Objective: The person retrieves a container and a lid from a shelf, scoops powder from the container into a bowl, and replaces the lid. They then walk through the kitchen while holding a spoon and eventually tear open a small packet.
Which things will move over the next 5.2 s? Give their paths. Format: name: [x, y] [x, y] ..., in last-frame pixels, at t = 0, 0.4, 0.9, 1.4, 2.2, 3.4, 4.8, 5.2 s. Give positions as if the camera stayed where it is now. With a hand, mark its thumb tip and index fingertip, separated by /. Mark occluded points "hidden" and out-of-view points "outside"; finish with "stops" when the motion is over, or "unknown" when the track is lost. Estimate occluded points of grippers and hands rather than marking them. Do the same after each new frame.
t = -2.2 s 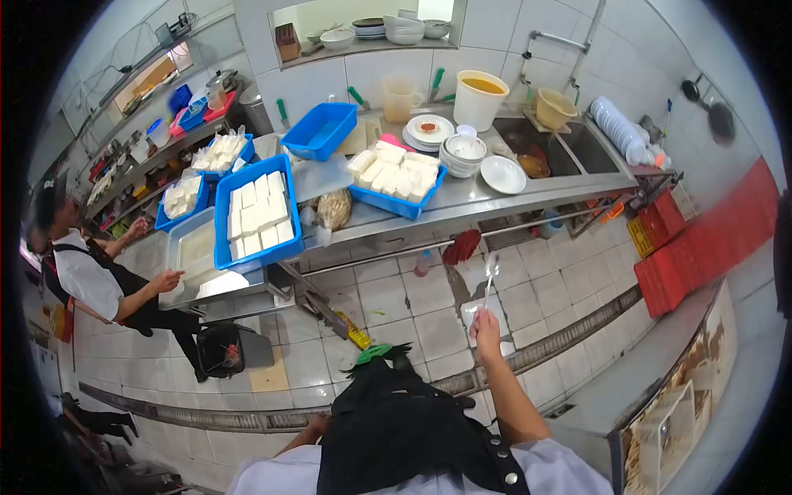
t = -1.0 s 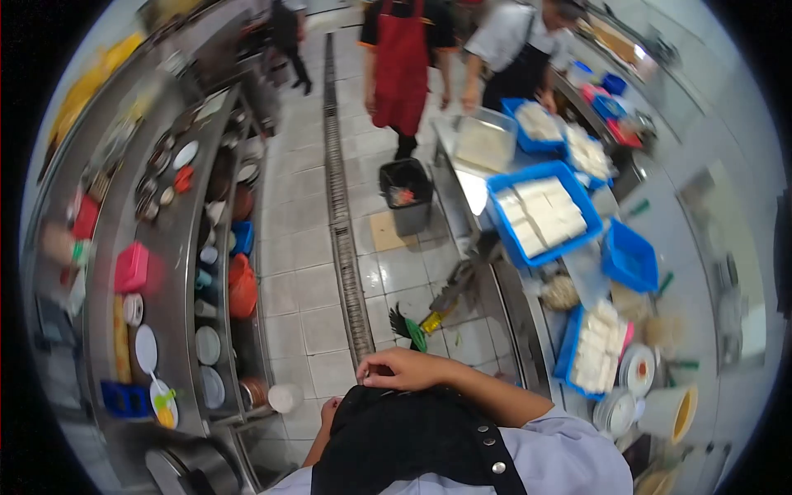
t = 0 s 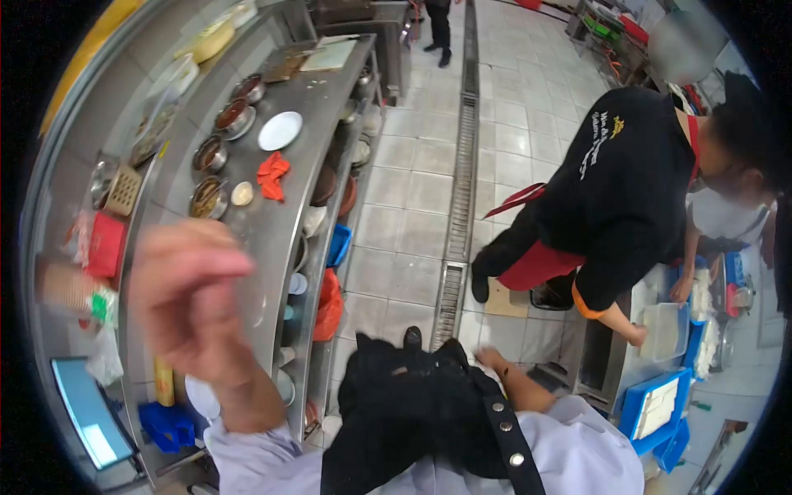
plastic container with blue lid: [729, 215] [729, 215] [729, 215] [729, 215] [729, 215] [729, 215] [725, 213] [685, 217]
left hand: [221, 288]/[205, 249] outside outside outside [666, 24]/[668, 24] [706, 119]/[706, 120] [711, 169]/[711, 175] [713, 169]/[710, 173]
right hand: [470, 357]/[475, 356] [443, 206]/[444, 210] [526, 246]/[530, 253] [581, 142]/[580, 150] [596, 150]/[593, 155] [717, 182]/[714, 189] [725, 207]/[722, 210] [683, 219]/[679, 220]

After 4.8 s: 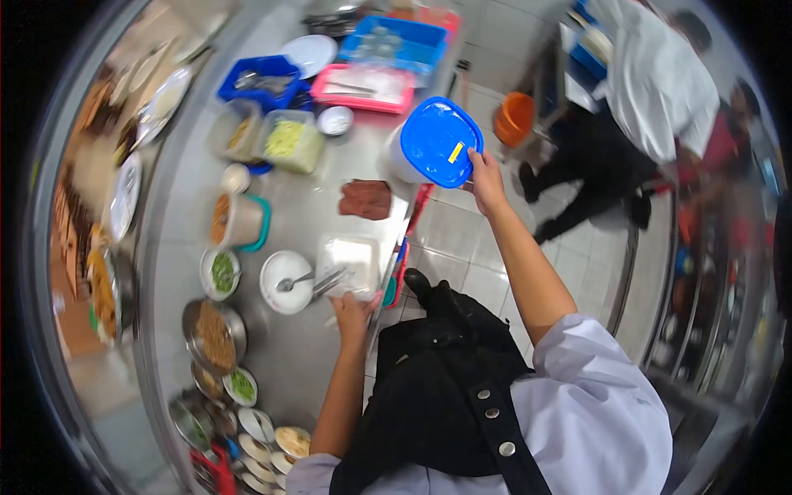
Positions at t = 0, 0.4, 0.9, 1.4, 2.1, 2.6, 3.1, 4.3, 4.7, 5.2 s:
clear square container with white powder and tongs: [348, 266] [351, 266] [330, 295] [331, 302] [349, 284] [342, 270] [453, 297] [678, 359] [691, 357] [686, 363]
plastic container with blue lid: [434, 144] [486, 205] [439, 195] [432, 188] hidden hidden [465, 206] hidden hidden hidden
small plastic packet of white powder: hidden hidden hidden hidden hidden [337, 325] [356, 312] hidden [687, 265] [695, 301]
left hand: [353, 292]/[341, 279] [344, 291]/[343, 285] [336, 316]/[333, 320] [370, 326]/[341, 330] [345, 314]/[351, 319] [335, 329]/[322, 325] [361, 316]/[357, 306] [631, 278]/[629, 276] [692, 268]/[690, 268] [694, 308]/[691, 307]
right hand: [470, 150]/[463, 151] [511, 201]/[512, 203] [455, 194]/[454, 197] [446, 184]/[447, 186] [449, 217]/[448, 215] [364, 271]/[377, 230] [473, 301]/[473, 277] [670, 364]/[666, 365] [684, 360]/[681, 358] [685, 359]/[678, 365]

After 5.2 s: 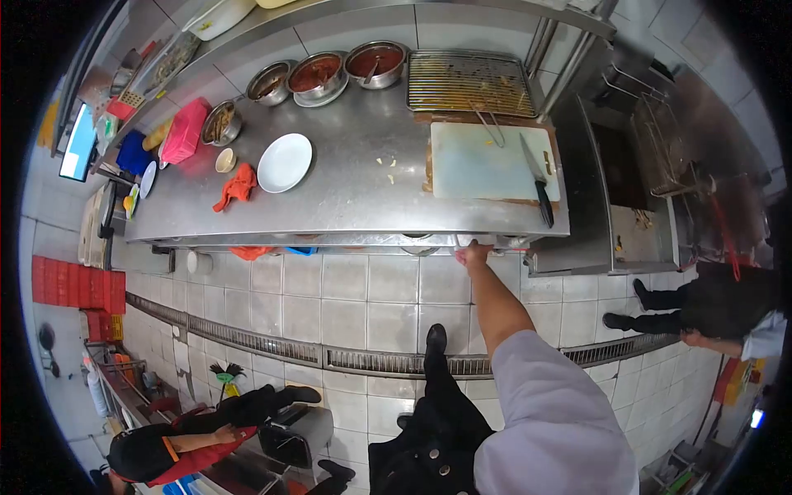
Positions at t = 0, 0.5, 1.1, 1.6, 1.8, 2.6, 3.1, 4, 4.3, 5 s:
small plastic packet of white powder: [339, 449] [396, 430] [613, 449] [681, 429] [689, 417] [711, 395] [723, 399] [716, 379] [717, 373] [735, 327]
left hand: [355, 488]/[356, 493] [400, 433]/[400, 422] [613, 452]/[623, 443] [682, 435]/[684, 431] [691, 426]/[690, 420] [713, 390]/[709, 393] [722, 396]/[717, 398] [714, 377]/[711, 377] [715, 371]/[712, 370] [732, 326]/[729, 326]
right hand: [467, 238]/[483, 240] [459, 360]/[455, 351] [616, 449]/[613, 443] [679, 436]/[676, 433] [687, 421]/[682, 423] [714, 394]/[714, 392] [726, 400]/[727, 396] [719, 378]/[719, 375] [722, 373]/[723, 369] [740, 327]/[739, 325]

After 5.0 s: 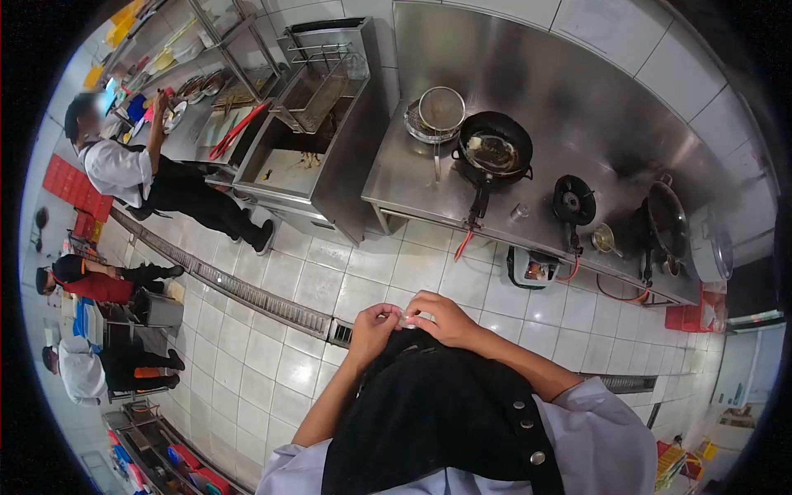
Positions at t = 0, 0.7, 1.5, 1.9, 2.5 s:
small plastic packet of white powder: [405, 321] [439, 291] [439, 314] [434, 349] [412, 446]
small metal shaker: [517, 212] [519, 211] [521, 209] [523, 231] [395, 428]
left hand: [399, 315]/[401, 315] [426, 285]/[431, 283] [428, 308]/[426, 301] [422, 334]/[427, 341] [392, 448]/[393, 446]
right hand: [410, 324]/[411, 319] [456, 299]/[448, 293] [510, 213]/[529, 203] [510, 231]/[528, 226] [400, 431]/[385, 413]

